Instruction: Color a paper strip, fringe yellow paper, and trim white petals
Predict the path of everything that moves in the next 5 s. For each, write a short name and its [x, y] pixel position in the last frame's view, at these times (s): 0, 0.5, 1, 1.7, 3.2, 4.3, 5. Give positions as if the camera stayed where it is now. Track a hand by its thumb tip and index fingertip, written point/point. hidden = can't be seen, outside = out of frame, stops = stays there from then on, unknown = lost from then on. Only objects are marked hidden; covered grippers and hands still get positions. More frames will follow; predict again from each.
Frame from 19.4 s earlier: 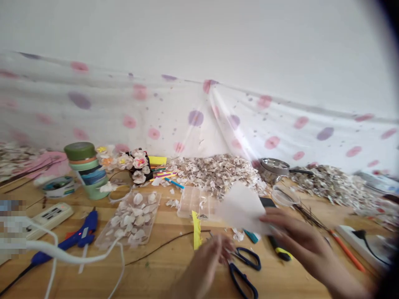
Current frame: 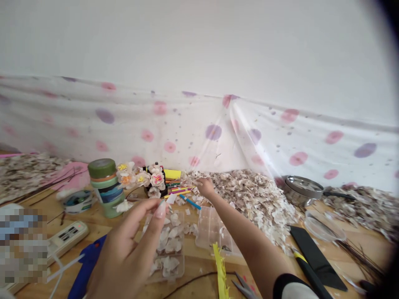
dark-handled scissors: [247, 290] [247, 290] [247, 290] [247, 290] [310, 272] [253, 247] [253, 246]
white petal: hidden [217, 192] [233, 212] [235, 209] [232, 195] [247, 205] [244, 204]
left hand: [159, 208]/[158, 202] [213, 201]/[214, 193] [230, 210]/[231, 210] [231, 211]/[229, 214] [231, 202]/[228, 200] [246, 216]/[245, 218] [245, 213]/[242, 212]
right hand: [195, 184]/[195, 181] [224, 202]/[214, 181] [238, 209]/[233, 191] [267, 242]/[260, 235] [319, 291]/[289, 272] [250, 243]/[243, 248] [250, 245]/[250, 259]

